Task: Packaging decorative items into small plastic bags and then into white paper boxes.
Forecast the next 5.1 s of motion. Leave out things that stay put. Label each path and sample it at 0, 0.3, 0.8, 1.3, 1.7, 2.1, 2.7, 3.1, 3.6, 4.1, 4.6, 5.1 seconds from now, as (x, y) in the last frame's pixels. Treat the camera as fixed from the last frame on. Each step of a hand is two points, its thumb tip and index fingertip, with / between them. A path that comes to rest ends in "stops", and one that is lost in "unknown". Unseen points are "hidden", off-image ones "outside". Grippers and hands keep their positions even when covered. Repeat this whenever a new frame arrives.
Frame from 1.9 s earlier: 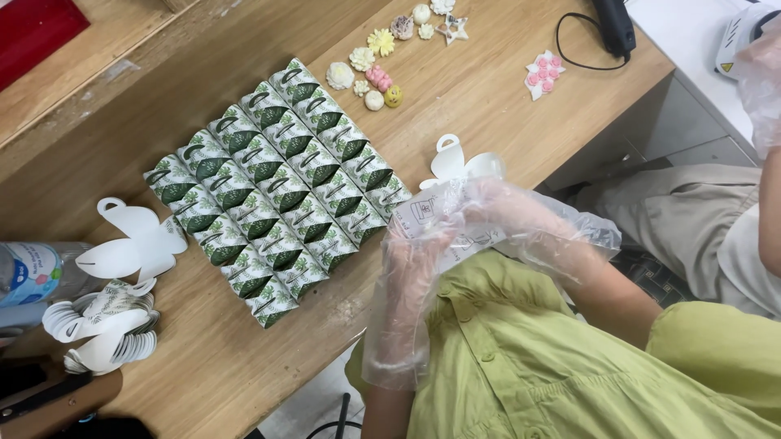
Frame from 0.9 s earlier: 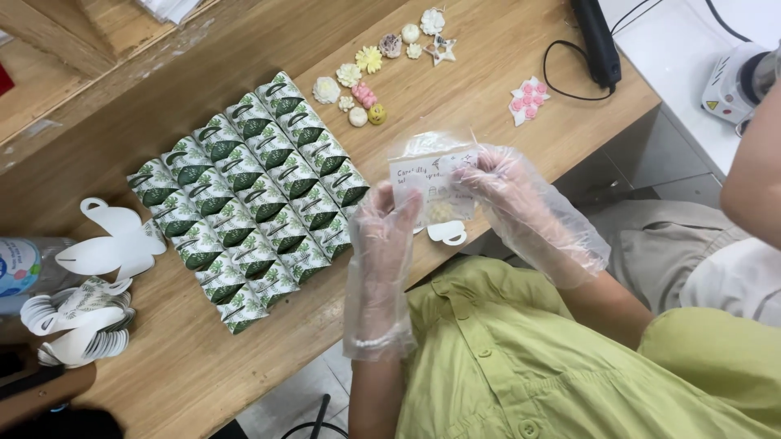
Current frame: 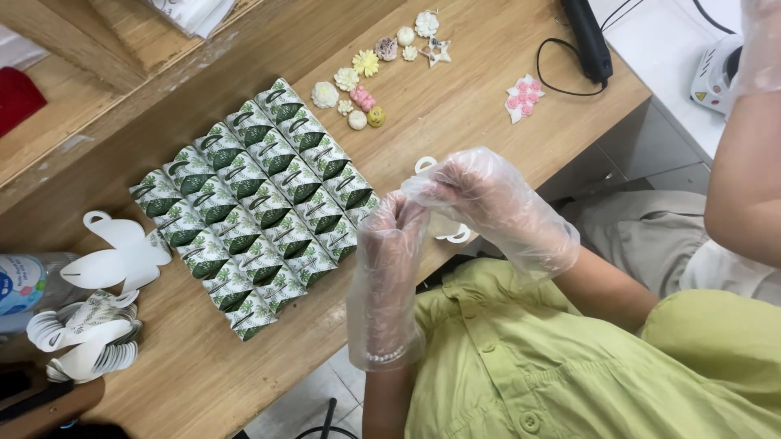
printed plastic bag with pale flower ornament: (421, 198) (441, 189) (453, 161) (468, 155) (434, 159) (445, 166) (439, 172) (455, 173) (436, 203) (432, 199) (433, 210) (433, 214)
white and green leaf-print folding paper box: (444, 222) (444, 222) (444, 222) (444, 222) (444, 222) (444, 222) (444, 222) (444, 222) (444, 222) (444, 222) (436, 192) (434, 194)
left hand: (427, 202)/(419, 202) (410, 203)/(395, 179) (452, 191)/(447, 168) (451, 176)/(437, 158) (435, 182)/(419, 166) (447, 188)/(435, 161) (445, 189)/(421, 170) (427, 183)/(411, 169) (424, 165)/(395, 141) (431, 203)/(388, 151) (432, 200)/(384, 157) (430, 195)/(392, 173)
right hand: (420, 194)/(423, 183) (442, 140)/(448, 160) (478, 121)/(465, 135) (489, 109)/(459, 125) (437, 152)/(428, 144) (445, 151)/(433, 130) (449, 175)/(446, 177) (466, 164)/(467, 163) (436, 189)/(435, 192) (433, 194)/(434, 192) (458, 240)/(448, 213) (460, 242)/(455, 235)

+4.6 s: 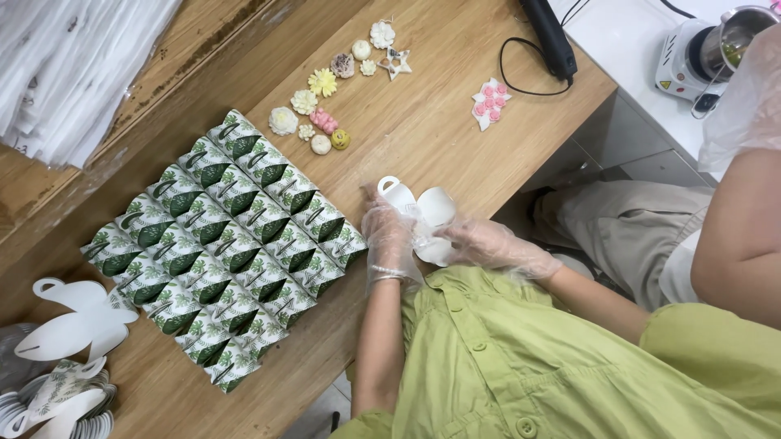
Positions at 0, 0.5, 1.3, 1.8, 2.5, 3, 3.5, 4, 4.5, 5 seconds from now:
white and green leaf-print folding paper box: (419, 222) (417, 222) (407, 212) (408, 229) (398, 249) (419, 232) (429, 222) (428, 219) stops
left hand: (416, 219)/(362, 182) (414, 213)/(372, 195) (399, 207)/(377, 198) (389, 211)/(388, 208) (410, 264)/(370, 231) (417, 239)/(400, 218) (430, 243)/(410, 204) (429, 244)/(415, 202) (433, 237)/(413, 201) (435, 236)/(413, 199)
right hand: (448, 261)/(435, 234) (450, 259)/(444, 253) (430, 226)/(424, 219) (414, 213)/(408, 208) (431, 224)/(422, 218) (437, 223)/(431, 218) (442, 205)/(437, 198) (467, 175)/(442, 185) (439, 201)/(438, 195) (437, 207)/(442, 199)

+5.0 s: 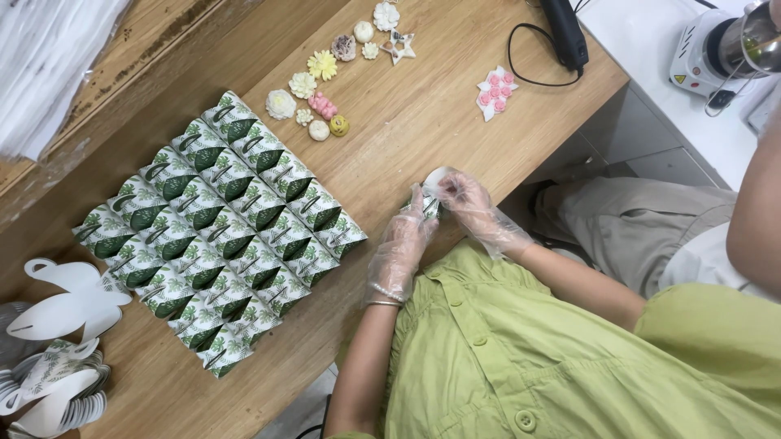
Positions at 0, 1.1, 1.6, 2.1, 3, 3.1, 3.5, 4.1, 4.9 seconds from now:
white and green leaf-print folding paper box: (427, 199) (421, 203) (422, 201) (423, 197) (419, 221) (419, 225) (406, 242) (265, 352) (248, 349)
left hand: (434, 222)/(414, 184) (431, 223)/(413, 184) (431, 223)/(406, 181) (427, 222)/(408, 185) (430, 239)/(402, 212) (436, 239)/(399, 215) (428, 278)/(388, 253) (307, 360)/(248, 361) (244, 382)/(247, 353)
right hand: (438, 193)/(443, 186) (434, 202)/(426, 193) (421, 217)/(429, 197) (416, 210)/(425, 194) (424, 227)/(424, 227) (430, 231)/(426, 227) (415, 241)/(403, 239) (275, 359)/(260, 356) (246, 367)/(229, 366)

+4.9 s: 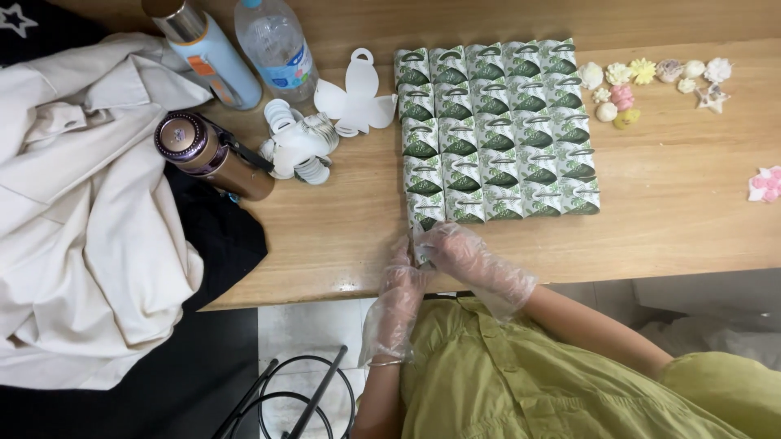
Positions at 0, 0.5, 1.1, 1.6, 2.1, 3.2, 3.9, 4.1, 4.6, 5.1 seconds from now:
white and green leaf-print folding paper box: (356, 101) (356, 101) (348, 107) (346, 110) (437, 95) (651, 195) (710, 183) (713, 190) (712, 197) (732, 169)
left hand: (405, 263)/(427, 243) (344, 169)/(345, 170) (340, 143)/(352, 150) (340, 135)/(353, 139) (382, 167)/(391, 165) (675, 239)/(657, 235) (707, 246)/(692, 229) (702, 248)/(688, 232) (673, 235)/(654, 234) (644, 226)/(633, 215)
right hand: (427, 250)/(418, 240) (367, 150)/(375, 131) (340, 144)/(344, 137) (357, 121)/(353, 117) (476, 112)/(468, 119) (658, 220)/(646, 218) (704, 240)/(682, 211) outside outside outside

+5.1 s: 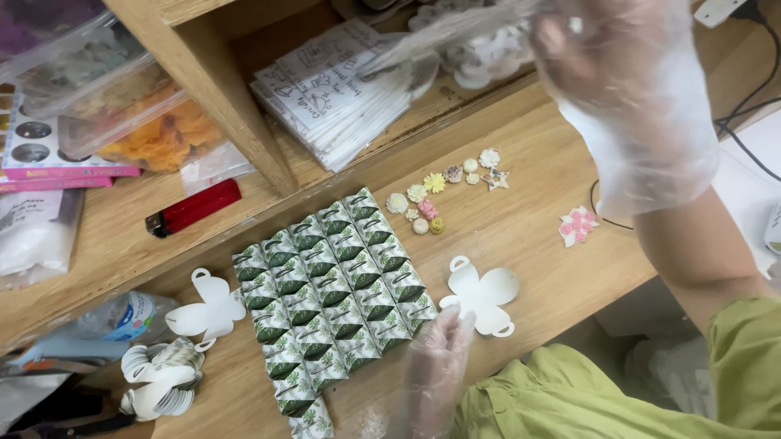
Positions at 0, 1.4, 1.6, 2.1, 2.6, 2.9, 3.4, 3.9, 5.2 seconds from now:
small printed plastic bag: (451, 34) (547, 198) (490, 195) (518, 188) (560, 226) (555, 232) (488, 303) (500, 279) (512, 272)
small printed plastic bag: (622, 152) (620, 360) (598, 347) (527, 311) (479, 333) (488, 322) (464, 308) (422, 283) (349, 38)
small printed plastic bag: hidden hidden (481, 317) (481, 317) (479, 338) (487, 326) (463, 312) (420, 286) (352, 45)
left hand: (468, 325)/(462, 312) (532, 316)/(535, 314) (581, 338)/(553, 276) (499, 324)/(510, 307) (458, 360)/(474, 324) (482, 348)/(482, 304) (508, 333)/(493, 312) (412, 308)/(413, 273) (323, 120)/outside
right hand: (544, 21)/(544, 19) (560, 219)/(552, 220) (516, 212)/(514, 214) (540, 205)/(533, 206) (584, 245)/(578, 251) (582, 250)/(574, 255) (514, 297)/(496, 300) (520, 278)/(498, 283) (550, 269)/(537, 269)

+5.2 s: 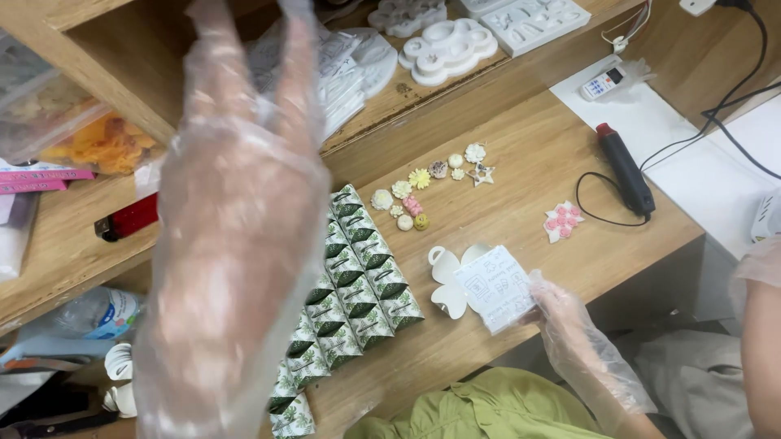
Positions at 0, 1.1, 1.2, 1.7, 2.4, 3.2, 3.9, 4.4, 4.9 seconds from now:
small printed plastic bag: (498, 288) (449, 340) (450, 345) (432, 318) (440, 325) (421, 308) (424, 298) (425, 320) (399, 326)
left hand: (263, 148)/(301, 7) (424, 321)/(417, 285) (436, 327)/(452, 317) (435, 318)/(442, 308) (420, 327)/(427, 323) (397, 317)/(402, 312) (426, 314)/(428, 308) (417, 322)/(420, 327) (394, 323)/(401, 322)
right hand: (534, 289)/(521, 288) (484, 311)/(488, 318) (474, 309)/(477, 315) (441, 326)/(447, 290) (471, 282)/(468, 296) (472, 280)/(474, 274) (438, 310)/(427, 313) (445, 310)/(432, 301) (406, 238)/(423, 221)

